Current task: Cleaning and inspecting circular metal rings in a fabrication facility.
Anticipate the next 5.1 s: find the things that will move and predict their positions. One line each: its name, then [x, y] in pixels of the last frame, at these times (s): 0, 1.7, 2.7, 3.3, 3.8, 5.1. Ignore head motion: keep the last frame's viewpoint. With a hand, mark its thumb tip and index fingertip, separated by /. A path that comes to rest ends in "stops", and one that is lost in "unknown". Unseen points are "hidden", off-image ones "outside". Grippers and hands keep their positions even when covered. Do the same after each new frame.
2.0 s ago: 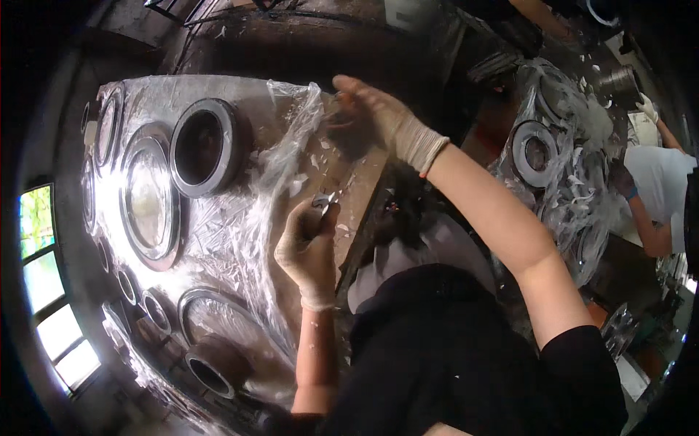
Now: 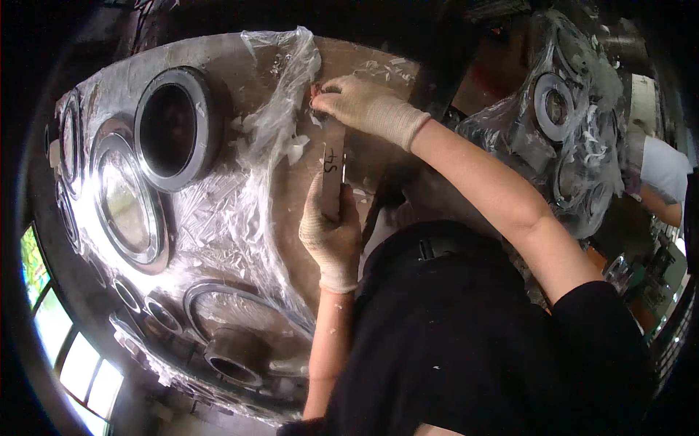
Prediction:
small wide metal ring: [333, 163] [333, 183] [330, 197] [324, 199] [328, 198] [349, 144]
dark scouring pad: [320, 109] [323, 183] [329, 209] [321, 210] [328, 221] hidden
left hand: [345, 190]/[326, 173] [316, 223]/[301, 210] [324, 256]/[315, 244] [323, 264]/[307, 249] [324, 258]/[310, 246] [344, 196]/[337, 175]
right hand: [316, 106]/[324, 111] [300, 239]/[294, 227] [293, 267]/[297, 251] [292, 268]/[291, 254] [298, 272]/[300, 266] [294, 211]/[297, 187]

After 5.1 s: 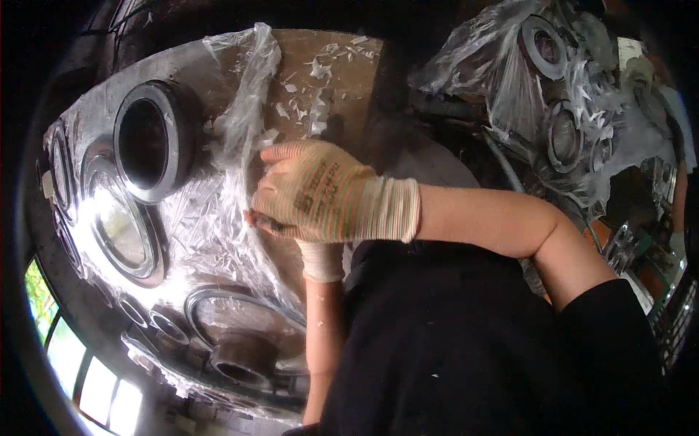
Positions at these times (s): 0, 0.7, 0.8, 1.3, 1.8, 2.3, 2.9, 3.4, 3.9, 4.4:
small wide metal ring: [320, 125] [333, 150] [331, 188] [310, 212] [315, 160] [307, 198] [300, 113] [304, 136] [303, 118] [297, 97]
dark scouring pad: hidden [309, 99] [308, 105] [302, 132] [297, 158] [308, 141] [292, 112] [305, 83] [287, 57] hidden
left hand: [319, 180]/[309, 159] [343, 181]/[318, 155] [346, 189]/[323, 163] [325, 224]/[304, 205] [317, 234]/[300, 218] [320, 243]/[285, 217] [320, 192]/[290, 164] [322, 180]/[299, 143] [327, 151]/[299, 127] [268, 59]/[269, 70]
right hand: [262, 200]/[265, 175] [292, 85]/[297, 84] [283, 151]/[284, 133] [271, 192]/[285, 181] [262, 243]/[268, 215] [302, 124]/[301, 128] [251, 186]/[251, 166] [256, 140]/[256, 121] [279, 70]/[285, 59] [303, 94]/[317, 83]

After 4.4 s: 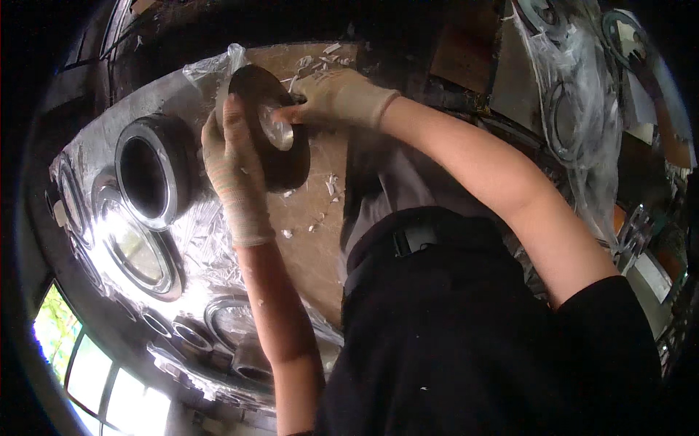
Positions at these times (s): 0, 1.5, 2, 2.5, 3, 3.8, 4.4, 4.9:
small wide metal ring: [268, 128] [260, 133] [263, 136] [271, 116] [267, 133] [261, 122] [254, 110] [266, 99]
dark scouring pad: hidden [314, 166] [314, 135] [315, 129] [316, 123] hidden hidden [297, 127]
left hand: [229, 99]/[239, 103] [212, 125]/[224, 116] [225, 124]/[228, 120] [255, 93]/[249, 100] [256, 140]/[229, 128] [246, 127]/[235, 113] [227, 71]/[229, 82] [236, 79]/[233, 76]
right hand: [278, 118]/[294, 101] [263, 140]/[257, 131] [272, 125]/[290, 97] [265, 107]/[283, 90] [304, 107]/[303, 124] [276, 129]/[271, 121] [273, 98]/[261, 92] [259, 113]/[260, 112]

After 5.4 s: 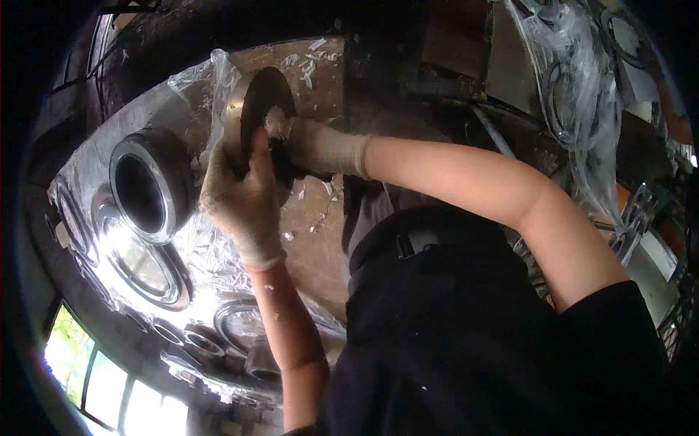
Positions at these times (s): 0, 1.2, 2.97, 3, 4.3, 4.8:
small wide metal ring: [264, 131] [266, 137] [270, 110] [266, 109] [268, 120] [273, 136]
dark scouring pad: hidden hidden [321, 157] [328, 139] [246, 57] [373, 9]
left hand: [266, 130]/[245, 135] [253, 133]/[239, 128] [254, 67]/[241, 74] [250, 67]/[237, 73] [215, 87]/[235, 85] [252, 153]/[237, 126]
right hand: [270, 134]/[271, 137] [272, 148]/[270, 145] [305, 138]/[282, 123] [315, 132]/[294, 116] [280, 94]/[252, 68] [251, 160]/[226, 156]

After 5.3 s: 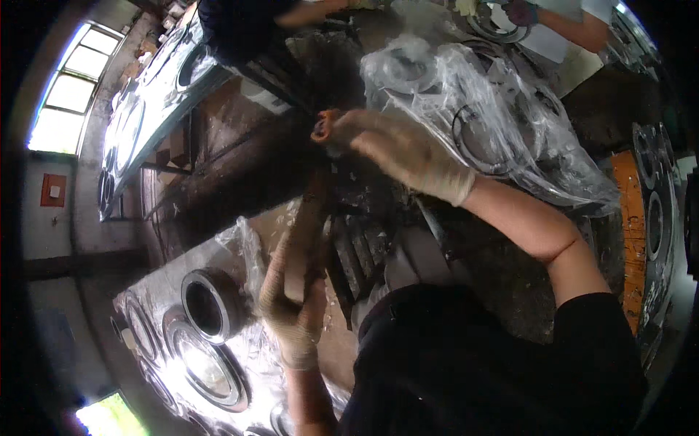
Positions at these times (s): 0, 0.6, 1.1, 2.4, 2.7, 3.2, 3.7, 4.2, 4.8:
small wide metal ring: [309, 240] [456, 216] [441, 176] [430, 176] [425, 171] [457, 142] [481, 136] [433, 139] [428, 143]
crumpled clear plastic sheet: [486, 114] [521, 122] [513, 109] [503, 103] [503, 103] [503, 103] [503, 103] [503, 103] [500, 92]
left hand: [319, 279]/[291, 233] [470, 257]/[430, 208] [442, 203]/[435, 168] [431, 208]/[456, 190] [428, 203]/[453, 182] [462, 176]/[483, 154] [476, 169]/[496, 165] [430, 175]/[451, 169] [426, 176]/[449, 171]
right hand: [363, 148]/[343, 137] [505, 166]/[515, 154] [551, 117]/[553, 116] [497, 187]/[496, 170] [510, 173]/[503, 147] [502, 163]/[502, 159] [510, 153]/[501, 155] [454, 136]/[457, 146] [474, 71]/[482, 66]

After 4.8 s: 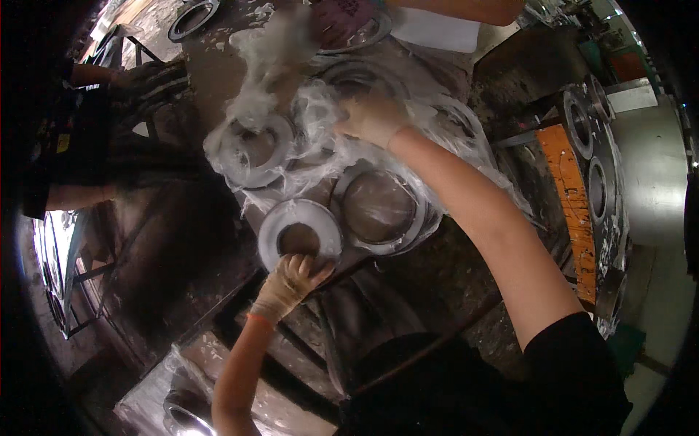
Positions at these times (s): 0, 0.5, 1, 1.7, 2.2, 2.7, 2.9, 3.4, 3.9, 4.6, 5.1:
small wide metal ring: [299, 239] [292, 246] [296, 256] [334, 216] [346, 196] [328, 206] [317, 229] hidden hidden hidden hidden
large metal ring with white residue: [358, 87] [358, 87] [358, 87] [390, 76] [398, 94] [323, 175] [254, 229] outside [221, 435] [218, 417] [223, 418]
crumpled clear plastic sheet: [377, 142] [382, 168] [385, 157] stops
left hand: [310, 276]/[333, 264] [301, 285]/[325, 273] [305, 302]/[317, 272] [351, 251]/[370, 227] [375, 235]/[390, 213] [388, 240]/[383, 220] [344, 278]/[330, 261] outside [242, 431]/[239, 426] [236, 421]/[230, 417] [245, 418]/[238, 413]
right hand: [337, 120]/[350, 103] [338, 238]/[339, 225] [325, 143]/[341, 114] [361, 94]/[361, 109] [404, 128]/[424, 123] [414, 228]/[412, 211] [408, 316]/[386, 275] outside [214, 414]/[201, 421] [164, 370]/[166, 353] [202, 407]/[202, 398]

